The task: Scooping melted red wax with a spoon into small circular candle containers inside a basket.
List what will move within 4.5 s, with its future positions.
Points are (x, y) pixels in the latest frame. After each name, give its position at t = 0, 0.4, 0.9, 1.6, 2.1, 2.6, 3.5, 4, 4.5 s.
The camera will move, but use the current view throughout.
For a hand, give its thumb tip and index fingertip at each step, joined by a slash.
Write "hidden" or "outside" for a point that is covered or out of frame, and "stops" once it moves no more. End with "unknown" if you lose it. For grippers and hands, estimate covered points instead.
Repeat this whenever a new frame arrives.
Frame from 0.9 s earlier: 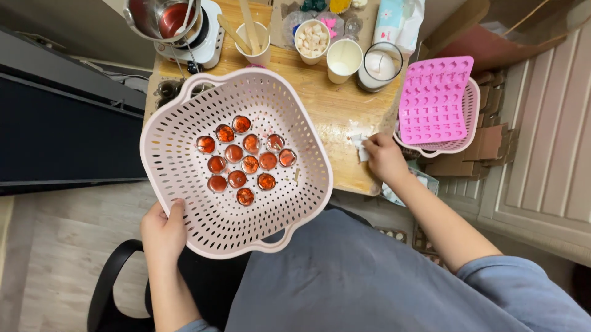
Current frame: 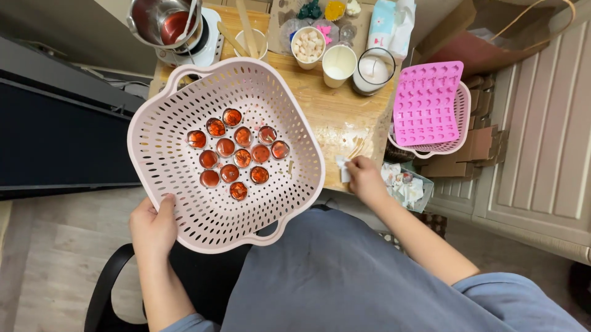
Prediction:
crumpled white wipe: (344, 170) (361, 169) (360, 146) (345, 150) (334, 172) (335, 183) (338, 137) (336, 152) (344, 147)
right hand: (353, 174)/(346, 164) (362, 167)/(357, 164) (369, 139)/(369, 137) (354, 154)/(352, 147) (347, 173)/(342, 166) (348, 181)/(343, 173) (350, 141)/(347, 137) (349, 152)/(344, 145) (353, 150)/(349, 143)

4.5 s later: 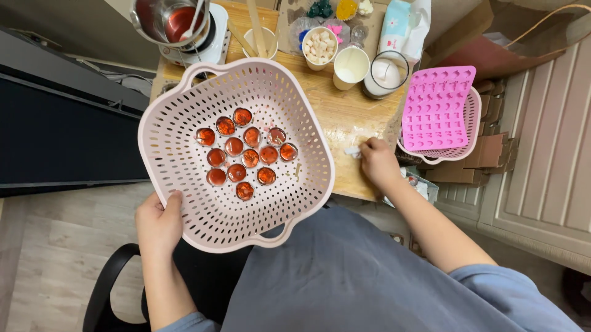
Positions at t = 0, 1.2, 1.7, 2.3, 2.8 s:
pale pink basket holding red tealight candles: (236, 155) (238, 159) (243, 159) (246, 158) (249, 160)
crumpled white wipe: (354, 150) hidden (343, 134) (344, 171) (376, 168)
right hand: (362, 153)/(358, 147) (333, 163)/(330, 153) (354, 143)/(353, 137) (356, 165)/(351, 161) (381, 156)/(384, 148)

